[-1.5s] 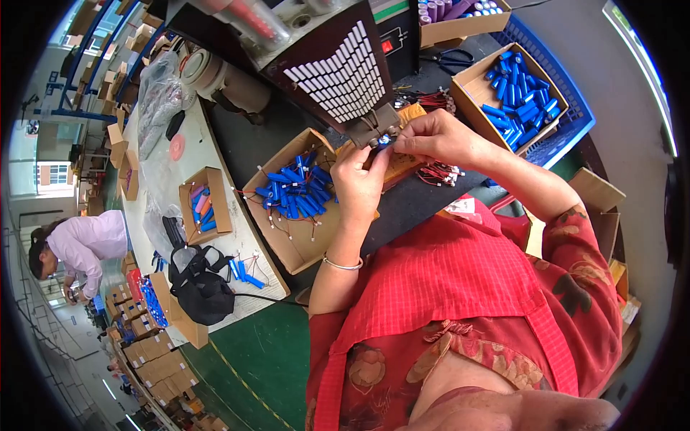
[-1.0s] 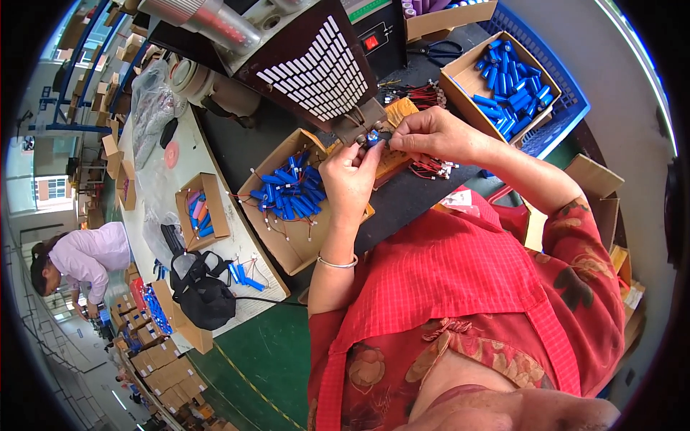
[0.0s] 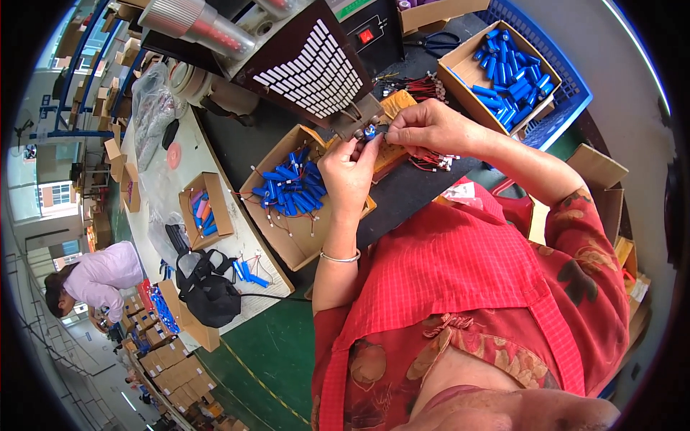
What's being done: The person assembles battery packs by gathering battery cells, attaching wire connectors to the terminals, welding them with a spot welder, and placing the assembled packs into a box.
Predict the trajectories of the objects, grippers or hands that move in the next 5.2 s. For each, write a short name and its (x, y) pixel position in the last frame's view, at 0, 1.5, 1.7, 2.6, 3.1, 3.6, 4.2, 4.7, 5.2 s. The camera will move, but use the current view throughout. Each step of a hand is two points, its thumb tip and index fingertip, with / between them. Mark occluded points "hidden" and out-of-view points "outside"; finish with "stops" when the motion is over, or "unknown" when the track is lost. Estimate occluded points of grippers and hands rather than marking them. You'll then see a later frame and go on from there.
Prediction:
bunch of blue battery cells: hidden hidden hidden (472, 95) (492, 98) (484, 158) (459, 203) (451, 197) (439, 199)
left hand: (376, 141)/(366, 128) (370, 140)/(364, 127) (371, 141)/(366, 129) (476, 166)/(480, 157) (501, 125)/(477, 89) (457, 123)/(488, 132) (455, 180)/(467, 167) (466, 205)/(466, 184) (443, 182)/(456, 178)
right hand: (390, 136)/(394, 146) (384, 135)/(383, 130) (386, 136)/(383, 131) (477, 103)/(473, 85) (485, 109)/(481, 92) (485, 166)/(468, 146) (464, 198)/(434, 180) (462, 72)/(479, 75) (464, 81)/(467, 68)

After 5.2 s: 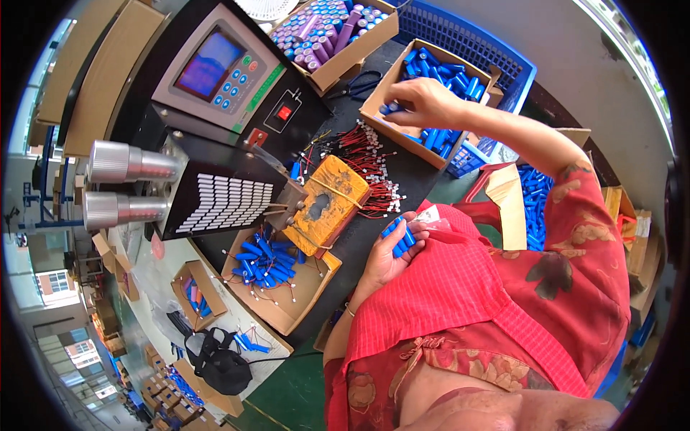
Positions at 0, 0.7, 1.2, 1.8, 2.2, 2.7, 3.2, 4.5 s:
bunch of blue battery cells: (399, 237) (398, 251) (393, 248) (382, 248) (368, 247) (376, 252) (365, 249) (309, 216)
pair of blue battery cells: (392, 109) (400, 239) hidden hidden hidden hidden hidden hidden
red and black wire connector: hidden hidden hidden (373, 130) (360, 228) (364, 248) (390, 255) (330, 194)
left hand: (398, 221)/(410, 212) (386, 227)/(403, 224) (412, 249)/(409, 234) (392, 242)/(385, 231) (382, 242)/(361, 214) (388, 243)/(351, 209) (365, 245)/(367, 231) (321, 205)/(309, 201)
right hand: (391, 118)/(391, 103) (406, 245)/(400, 232) (396, 163)/(391, 158) (391, 137)/(396, 130) (383, 227)/(376, 221) (378, 248)/(371, 242) (396, 257)/(381, 245) (334, 200)/(336, 201)

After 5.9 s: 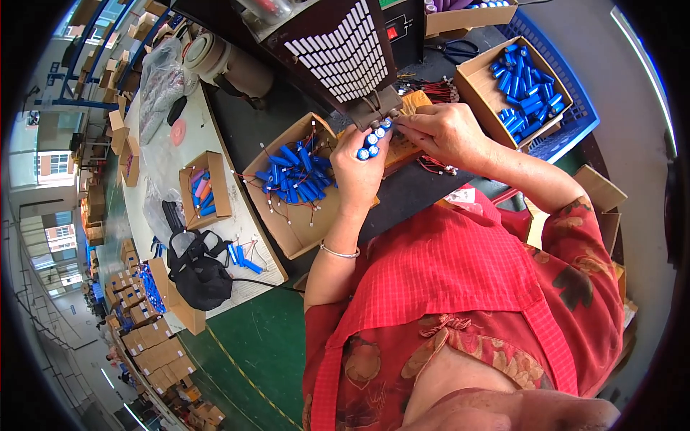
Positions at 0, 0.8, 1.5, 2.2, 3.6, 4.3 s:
bunch of blue battery cells: (373, 141) (369, 176) (365, 153) (364, 140) (382, 160) (387, 170)
red and black wire connector: (399, 127) (414, 181) (411, 146) (405, 140) hidden hidden
red and black wire connector: hidden hidden hidden hidden (435, 175) (417, 175)
left hand: (388, 131)/(378, 125) (371, 164)/(376, 153) (382, 148)/(379, 138) (383, 130)/(372, 119) (407, 157)/(402, 144) (414, 164)/(404, 151)
right hand: (410, 134)/(407, 124) (421, 189)/(407, 177) (429, 139)/(418, 128) (414, 140)/(397, 131) (451, 181)/(449, 179) (429, 152)/(418, 151)

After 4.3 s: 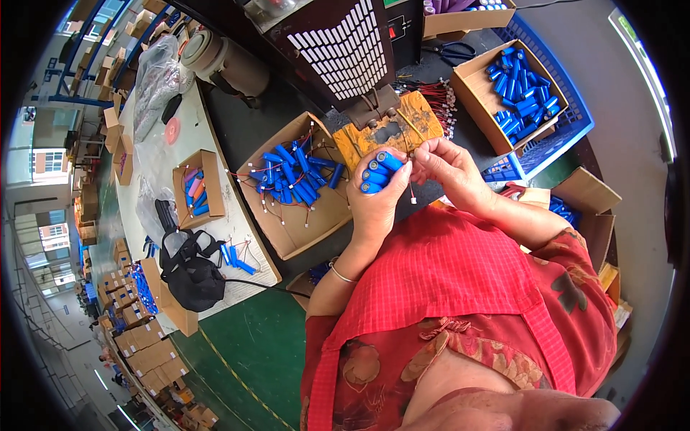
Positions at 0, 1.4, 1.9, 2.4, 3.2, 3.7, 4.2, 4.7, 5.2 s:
bunch of blue battery cells: (381, 172) (369, 144) (363, 139) (369, 140) (271, 177) (307, 179) (373, 155) (368, 141) (373, 134)
red and black wire connector: (411, 178) (404, 131) (393, 129) (394, 126) hidden hidden hidden hidden hidden
red and black wire connector: hidden hidden hidden hidden hidden (456, 117) (434, 164) (399, 130) (396, 124)
left hand: (408, 166)/(397, 154) (386, 141)/(375, 130) (381, 140)/(376, 131) (383, 138)/(377, 125) (285, 166)/(279, 158) (324, 171)/(321, 158) (397, 152)/(388, 135) (388, 140)/(377, 127) (385, 132)/(379, 120)
right hand: (423, 155)/(411, 153) (413, 136)/(409, 137) (399, 132)/(398, 135) (399, 128)/(395, 123) (452, 122)/(450, 116) (471, 122)/(466, 118) (457, 175)/(452, 167) (407, 133)/(408, 142) (398, 127)/(398, 139)

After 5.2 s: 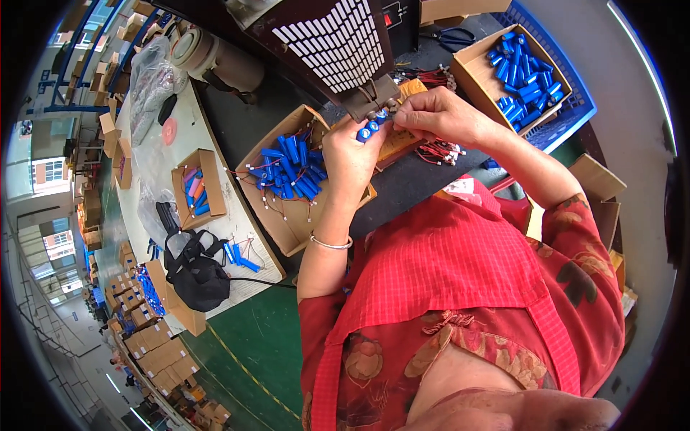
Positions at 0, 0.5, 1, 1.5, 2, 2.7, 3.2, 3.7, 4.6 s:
bunch of blue battery cells: (372, 126) (365, 146) (360, 135) (371, 135) (353, 145) (286, 183) (299, 176) (306, 180) (320, 188)
red and black wire connector: (396, 115) (399, 141) (390, 125) (396, 123) (380, 131) hidden hidden hidden hidden
left hand: (385, 123)/(378, 111) (385, 141)/(378, 137) (381, 136)/(375, 124) (385, 130)/(379, 116) (363, 141)/(352, 129) (297, 172)/(297, 163) (310, 169)/(311, 160) unknown
right hand: (398, 118)/(398, 130) (416, 146)/(413, 151) (404, 137)/(397, 127) (404, 130)/(399, 123) (412, 132)/(405, 126) (409, 114)/(407, 118) (415, 105)/(411, 104) (415, 105)/(411, 102) (428, 112)/(424, 107)

